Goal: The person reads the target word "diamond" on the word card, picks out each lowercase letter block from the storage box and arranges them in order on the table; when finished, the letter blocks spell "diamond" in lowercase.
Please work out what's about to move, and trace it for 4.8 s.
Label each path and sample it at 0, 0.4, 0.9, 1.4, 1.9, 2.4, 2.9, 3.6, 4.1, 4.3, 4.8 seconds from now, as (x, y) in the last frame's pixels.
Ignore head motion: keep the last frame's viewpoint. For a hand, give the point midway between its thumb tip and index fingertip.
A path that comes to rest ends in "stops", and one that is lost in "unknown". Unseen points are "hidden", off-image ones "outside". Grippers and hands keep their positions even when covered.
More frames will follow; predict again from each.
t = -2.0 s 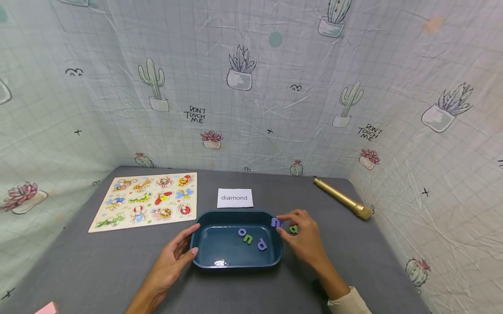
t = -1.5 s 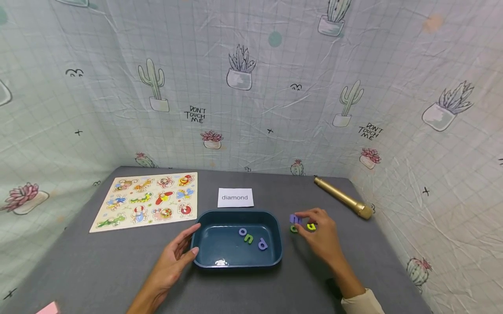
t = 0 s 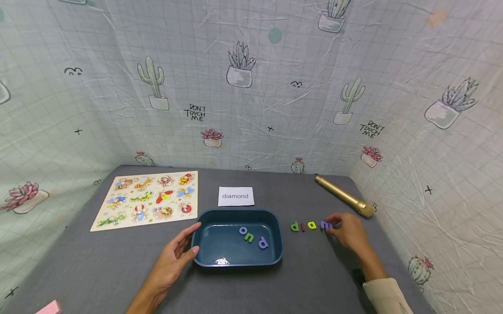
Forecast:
right hand: (326, 227) (322, 228) (322, 228) (314, 219) (297, 218) (276, 222) (259, 225) (239, 228) (238, 232) (239, 234) (239, 236)

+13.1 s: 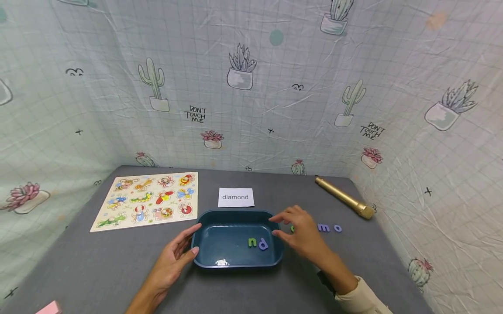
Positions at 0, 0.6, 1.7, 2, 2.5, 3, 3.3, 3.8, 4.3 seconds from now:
green letter n block: (252, 242) (252, 242) (252, 242) (252, 242) (252, 244) (250, 242) (250, 239) (261, 232) (278, 227)
right hand: (271, 228) (253, 239) (246, 244) (248, 246) (248, 246) (246, 244) (247, 242) (259, 236) (277, 230)

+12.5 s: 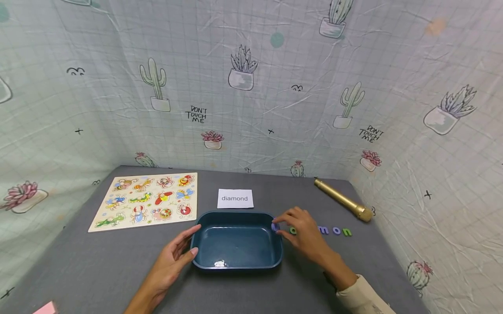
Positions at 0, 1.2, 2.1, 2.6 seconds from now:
purple letter d block: (276, 227) (325, 219) (358, 229) (360, 234)
right hand: (273, 229) (325, 222) (357, 230) (359, 236)

